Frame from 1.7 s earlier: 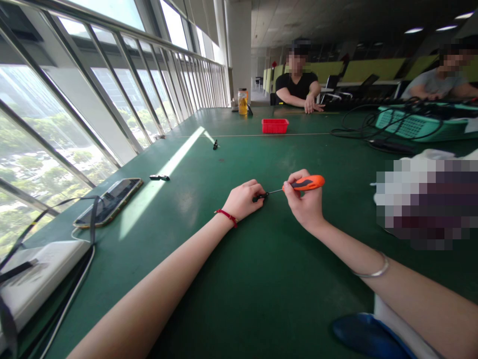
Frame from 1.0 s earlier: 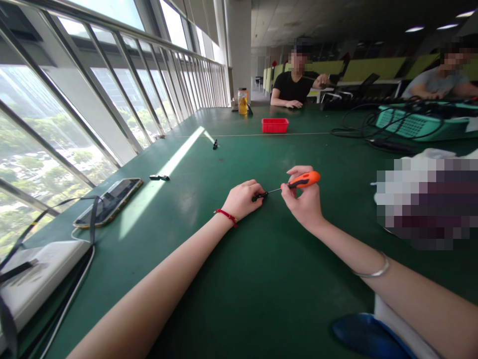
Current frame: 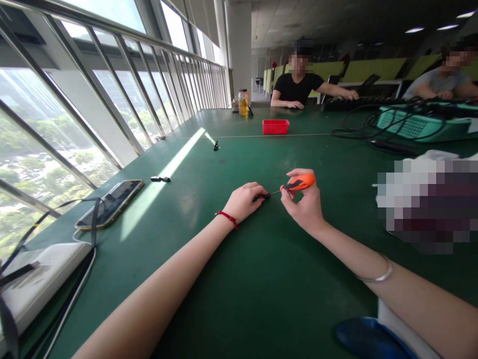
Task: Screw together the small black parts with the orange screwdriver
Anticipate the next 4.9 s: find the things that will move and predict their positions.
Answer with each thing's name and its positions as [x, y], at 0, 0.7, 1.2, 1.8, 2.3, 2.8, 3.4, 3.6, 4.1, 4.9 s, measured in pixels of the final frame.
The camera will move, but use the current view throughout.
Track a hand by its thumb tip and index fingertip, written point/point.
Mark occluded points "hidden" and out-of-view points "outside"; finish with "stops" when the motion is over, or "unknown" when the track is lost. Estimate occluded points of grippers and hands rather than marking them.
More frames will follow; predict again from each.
orange and black screwdriver: [293, 185] [287, 190] [283, 195] [283, 196] [282, 197] [282, 197] [282, 196] [282, 196] [290, 188] [284, 193]
small black plastic part: [262, 196] [261, 193] [267, 192] [267, 193] [268, 196] [267, 195] [267, 194] [267, 195] [265, 198] [165, 199]
left hand: [262, 199]/[267, 198] [260, 196]/[265, 194] [269, 195]/[268, 195] [268, 195]/[270, 195] [266, 197]/[268, 197] [265, 197]/[267, 197] [266, 197]/[267, 196] [267, 196]/[267, 195] [270, 201]/[272, 201] [168, 200]/[165, 199]
right hand: [283, 191]/[289, 180] [278, 190]/[274, 187] [276, 196]/[272, 192] [276, 197]/[272, 193] [275, 200]/[272, 196] [274, 199]/[273, 194] [274, 197]/[271, 195] [275, 197]/[271, 194] [285, 189]/[278, 185] [281, 195]/[274, 192]

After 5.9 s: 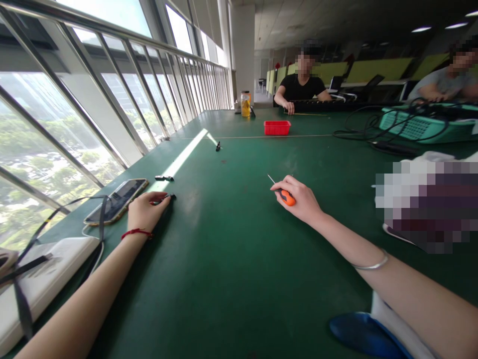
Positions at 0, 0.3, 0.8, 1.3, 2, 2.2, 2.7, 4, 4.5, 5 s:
orange and black screwdriver: [283, 193] [285, 190] [300, 179] [294, 183] [293, 188] [293, 189] [290, 186] [295, 187] [298, 181] [297, 180]
small black plastic part: [167, 198] [194, 200] [263, 197] [263, 197] [265, 197] [265, 197] [265, 196] [263, 197] stops
left hand: [170, 199]/[167, 197] [197, 201]/[197, 199] [267, 200]/[269, 198] [265, 200]/[267, 198] [266, 198]/[266, 201] [268, 199]/[267, 201] [266, 199]/[268, 200] [264, 199]/[266, 198] stops
right hand: [279, 195]/[273, 193] [280, 191]/[275, 188] [287, 180]/[288, 184] [280, 186]/[282, 189] [276, 190]/[282, 189] [279, 195]/[285, 183] [278, 193]/[283, 182] [281, 191]/[288, 188] [287, 182]/[293, 184] [286, 182]/[292, 183]

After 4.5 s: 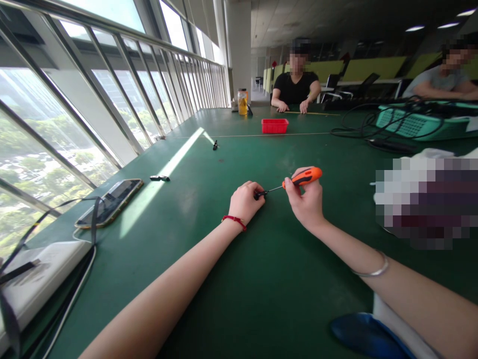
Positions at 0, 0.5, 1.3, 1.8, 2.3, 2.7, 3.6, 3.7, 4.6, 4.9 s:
orange and black screwdriver: [297, 179] [296, 179] [299, 178] [298, 181] [298, 183] [297, 182] [295, 183] [293, 180] [264, 224] [262, 228]
small black plastic part: [260, 194] [260, 194] [260, 194] [260, 194] [260, 194] [259, 194] [260, 194] [260, 194] [255, 176] [254, 176]
left hand: [260, 197]/[263, 196] [260, 198]/[264, 196] [262, 199]/[265, 196] [262, 198]/[265, 196] [262, 198]/[265, 196] [262, 198]/[266, 196] [263, 198]/[266, 195] [262, 198]/[266, 195] [257, 178]/[255, 177] [257, 179]/[256, 178]
right hand: [287, 181]/[293, 183] [285, 181]/[292, 182] [286, 181]/[295, 176] [283, 183]/[292, 178] [282, 183]/[290, 180] [283, 184]/[291, 178] [281, 185]/[288, 178] [280, 185]/[288, 175] [246, 221]/[251, 215] [248, 219]/[248, 217]

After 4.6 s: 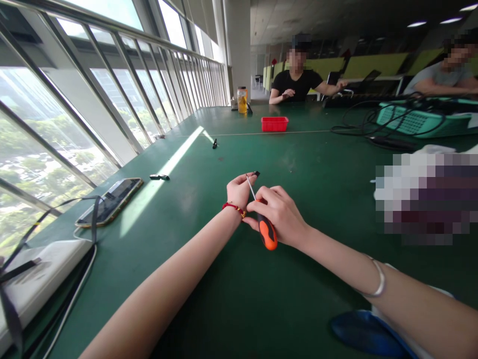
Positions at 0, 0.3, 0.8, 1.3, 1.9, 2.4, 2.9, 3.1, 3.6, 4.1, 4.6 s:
orange and black screwdriver: [263, 222] [261, 226] [260, 225] [262, 223] [293, 186] stops
small black plastic part: [254, 175] [253, 174] [256, 183] [256, 186] [255, 189] stops
left hand: [256, 176]/[255, 175] [256, 177]/[255, 176] [255, 186]/[258, 186] [260, 191]/[264, 193] [255, 193]/[258, 192] stops
right hand: [245, 219]/[250, 213] [247, 217]/[247, 215] [247, 215]/[247, 214] [252, 210]/[248, 207] [276, 181]/[285, 188] [275, 183]/[282, 188] [274, 184]/[282, 189] [276, 183]/[283, 189] stops

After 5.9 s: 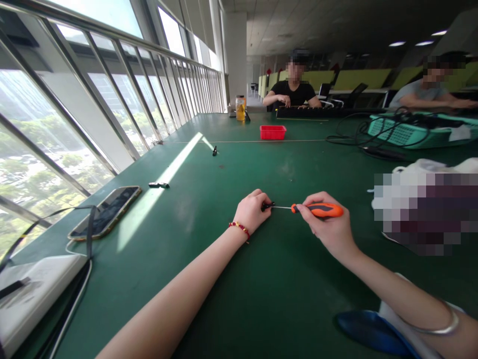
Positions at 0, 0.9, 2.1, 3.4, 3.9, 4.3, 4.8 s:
orange and black screwdriver: [311, 209] [306, 213] [304, 225] [304, 216] [304, 224] [304, 226] [305, 220]
right hand: [299, 208]/[307, 208] [314, 215]/[308, 212] [302, 227]/[304, 218] [304, 225]/[312, 206] [301, 226]/[304, 212] [300, 228]/[301, 217] [303, 225]/[306, 210]

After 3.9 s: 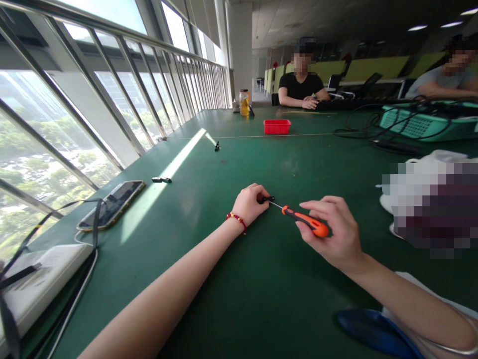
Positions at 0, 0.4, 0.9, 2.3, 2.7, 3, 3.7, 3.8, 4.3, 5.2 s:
right hand: [299, 221]/[302, 205] [299, 222]/[299, 211] [301, 219]/[304, 203] [302, 219]/[301, 213] [301, 219]/[301, 216] [303, 219]/[305, 205] [306, 221]/[306, 204] [307, 220]/[305, 204] [305, 220]/[304, 205] [306, 221]/[303, 208]

